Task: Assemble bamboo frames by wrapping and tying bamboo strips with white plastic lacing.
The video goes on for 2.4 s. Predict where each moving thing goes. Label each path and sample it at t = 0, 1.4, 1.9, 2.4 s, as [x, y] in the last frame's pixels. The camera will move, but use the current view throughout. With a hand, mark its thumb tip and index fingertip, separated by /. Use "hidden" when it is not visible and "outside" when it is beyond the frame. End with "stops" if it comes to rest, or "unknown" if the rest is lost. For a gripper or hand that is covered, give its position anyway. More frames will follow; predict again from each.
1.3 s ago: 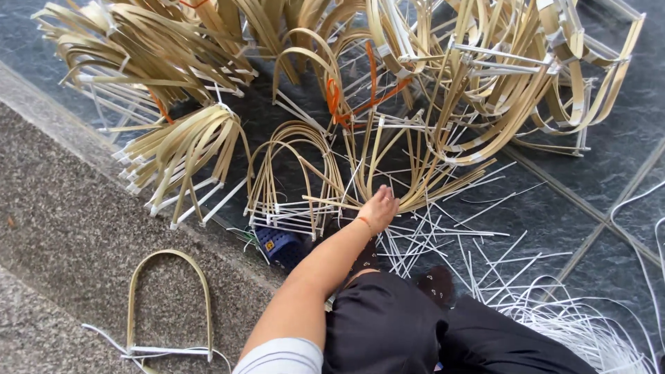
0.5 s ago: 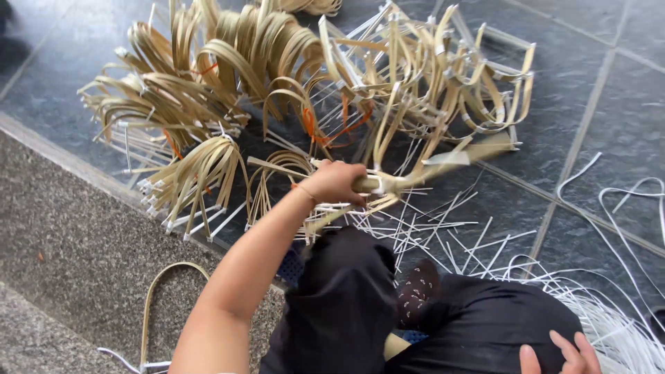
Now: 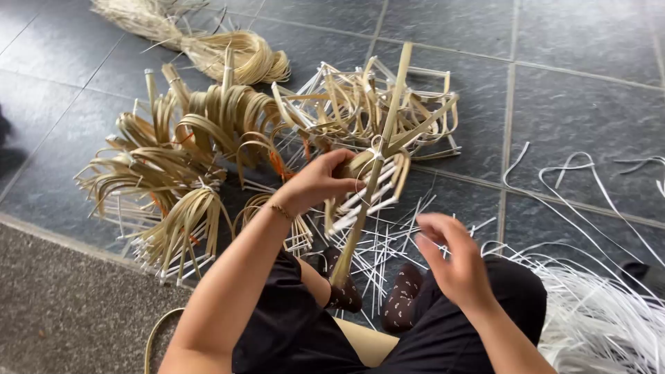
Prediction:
bundle of bamboo arches: [366, 182] [368, 180] [361, 174] [359, 170]
long loose bamboo strips: [382, 151] [422, 191] [408, 197] [365, 97]
green-handled scissors: hidden outside outside [447, 297]
left hand: [362, 190]/[362, 170] [361, 142]/[374, 147] [374, 175]/[370, 158] [401, 212]/[399, 187]
right hand: [418, 242]/[421, 221] outside outside [475, 316]/[434, 308]

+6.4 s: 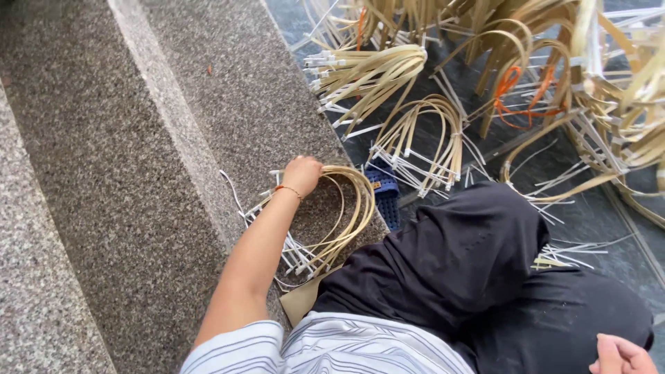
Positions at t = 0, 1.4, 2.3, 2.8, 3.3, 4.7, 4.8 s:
bundle of bamboo arches: [322, 218] [365, 242] stops
left hand: [317, 171]/[318, 172] [494, 273]/[506, 237] [501, 271]/[517, 246] [495, 267]/[511, 242] [495, 264]/[513, 242] [495, 258]/[502, 248] [498, 258]/[503, 249]
right hand: [606, 340]/[607, 351] [570, 373]/[595, 359] outside/[604, 363] outside/[603, 364] outside/[599, 365] outside outside

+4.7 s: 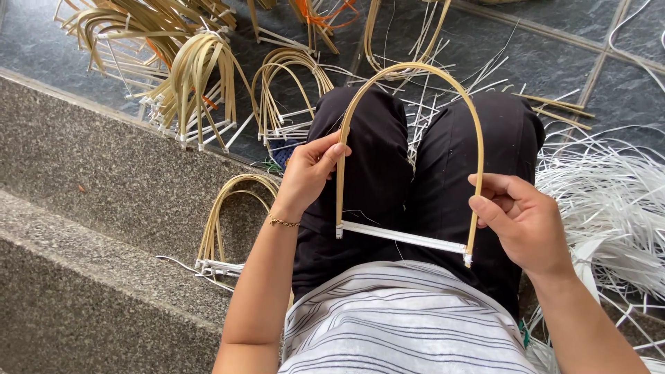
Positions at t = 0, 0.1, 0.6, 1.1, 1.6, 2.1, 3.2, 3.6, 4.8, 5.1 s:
bamboo arch frame with white crossbars: [409, 161] [410, 162] [429, 145] [432, 146] [428, 161] [430, 155] [335, 128] [397, 151] [437, 177] [423, 173]
white plastic lacing strip: hidden hidden hidden hidden hidden hidden hidden hidden [424, 132] [482, 87]
left hand: [342, 146]/[349, 131] [343, 144]/[350, 132] [352, 143]/[357, 124] [370, 151]/[372, 131] [382, 168]/[384, 135] [405, 163]/[418, 135] [286, 115]/[287, 99] [353, 145]/[362, 124] [409, 177]/[421, 156] [404, 179]/[412, 154]
right hand: [475, 201]/[472, 178] [474, 200]/[471, 178] [497, 199]/[497, 174] [487, 180]/[497, 160] [472, 188]/[494, 159] [450, 160]/[456, 148] [550, 304]/[556, 305] [547, 310]/[561, 310] [443, 131]/[438, 118] [563, 78]/[552, 104]

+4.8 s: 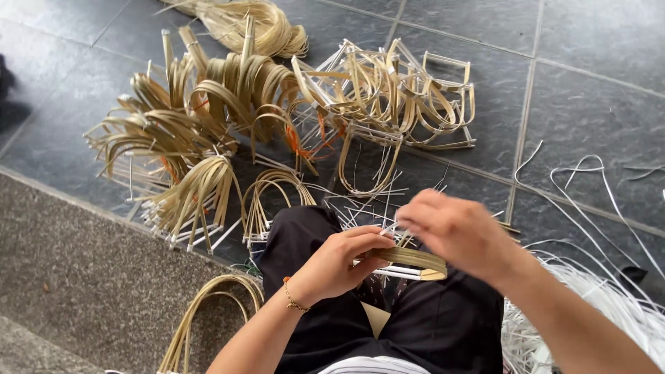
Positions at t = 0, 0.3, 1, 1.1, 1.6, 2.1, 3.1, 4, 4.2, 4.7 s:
bamboo arch frame with white crossbars: [405, 262] [395, 258] [385, 250] [384, 249] [383, 249] [377, 249] [391, 263] [380, 266] [390, 271] [390, 270]
white plastic lacing strip: [393, 226] [429, 196] [443, 190] [454, 193] [435, 317] [424, 312] [376, 276] [402, 302] [372, 232] [403, 221]
left hand: [383, 262]/[392, 245] [380, 263]/[385, 243] [373, 251]/[380, 234] [373, 250]/[379, 232] [372, 252]/[368, 226] [373, 254]/[381, 231] [381, 260]/[381, 264] [382, 279]/[384, 259] [379, 287]/[379, 268] [381, 285]/[390, 262]
right hand: [406, 226]/[402, 217] [481, 194]/[478, 210] [435, 225]/[439, 224] [447, 229]/[449, 228] [391, 271]/[398, 272] [386, 259]/[385, 261] [410, 273]/[406, 274] [389, 298]/[397, 295] [389, 222]/[393, 238] [432, 178]/[426, 181]

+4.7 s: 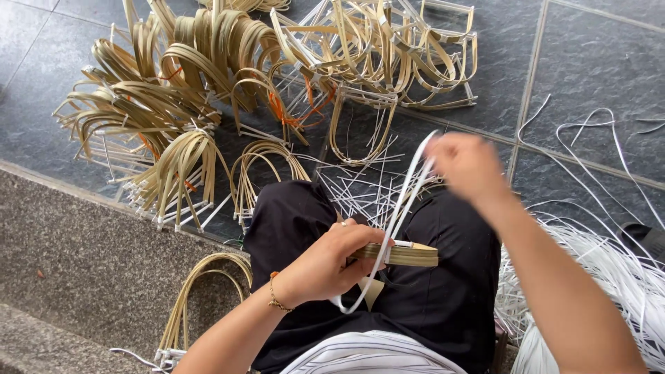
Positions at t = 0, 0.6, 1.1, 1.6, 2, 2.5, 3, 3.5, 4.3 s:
white plastic lacing strip: [405, 197] [388, 293] [393, 234] [383, 223] [439, 245] [462, 181] [436, 268] [460, 158] [415, 219]
left hand: [381, 269]/[390, 246] [381, 262]/[382, 243] [382, 271]/[391, 249] [379, 267]/[381, 246] [386, 282]/[390, 257] [381, 268]/[386, 248] [380, 274]/[384, 256] [381, 281]/[391, 258] [374, 276]/[368, 248]
right hand: [436, 149]/[429, 153] [378, 296]/[385, 286] [398, 202]/[394, 205] [391, 280]/[381, 281] [398, 222]/[403, 226] [442, 187]/[443, 188] [402, 249]/[403, 248] [468, 137]/[468, 150] [365, 220]/[364, 222]

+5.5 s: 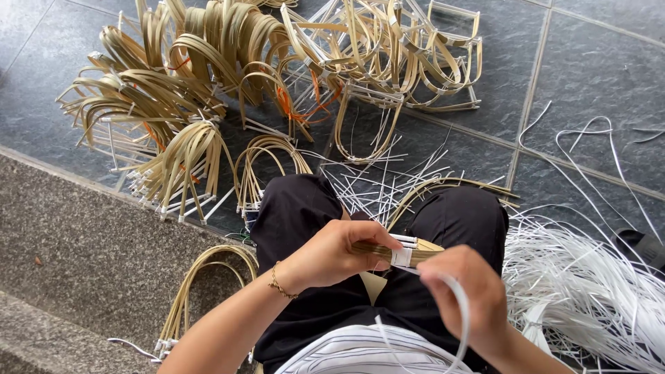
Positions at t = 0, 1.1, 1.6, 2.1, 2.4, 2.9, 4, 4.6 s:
bamboo arch frame with white crossbars: [400, 253] [390, 254] [403, 250] [396, 246] [390, 248] [386, 249] [390, 240] [389, 242]
white plastic lacing strip: [457, 296] [384, 297] [487, 222] [553, 282] [485, 228] [465, 227] [389, 194] [388, 281]
left hand: [386, 266]/[399, 252] [392, 268]/[396, 247] [410, 274]/[404, 246] [405, 264]/[392, 237] [410, 271]/[393, 243] [412, 270]/[394, 243] [394, 236]/[381, 212] [391, 236]/[386, 218]
right hand: [416, 283]/[423, 281] [396, 282]/[394, 283] [529, 201]/[536, 196] [552, 169]/[530, 151] [413, 242]/[412, 230] [407, 241]/[405, 232] [395, 256]/[405, 252] [484, 262]/[463, 269]

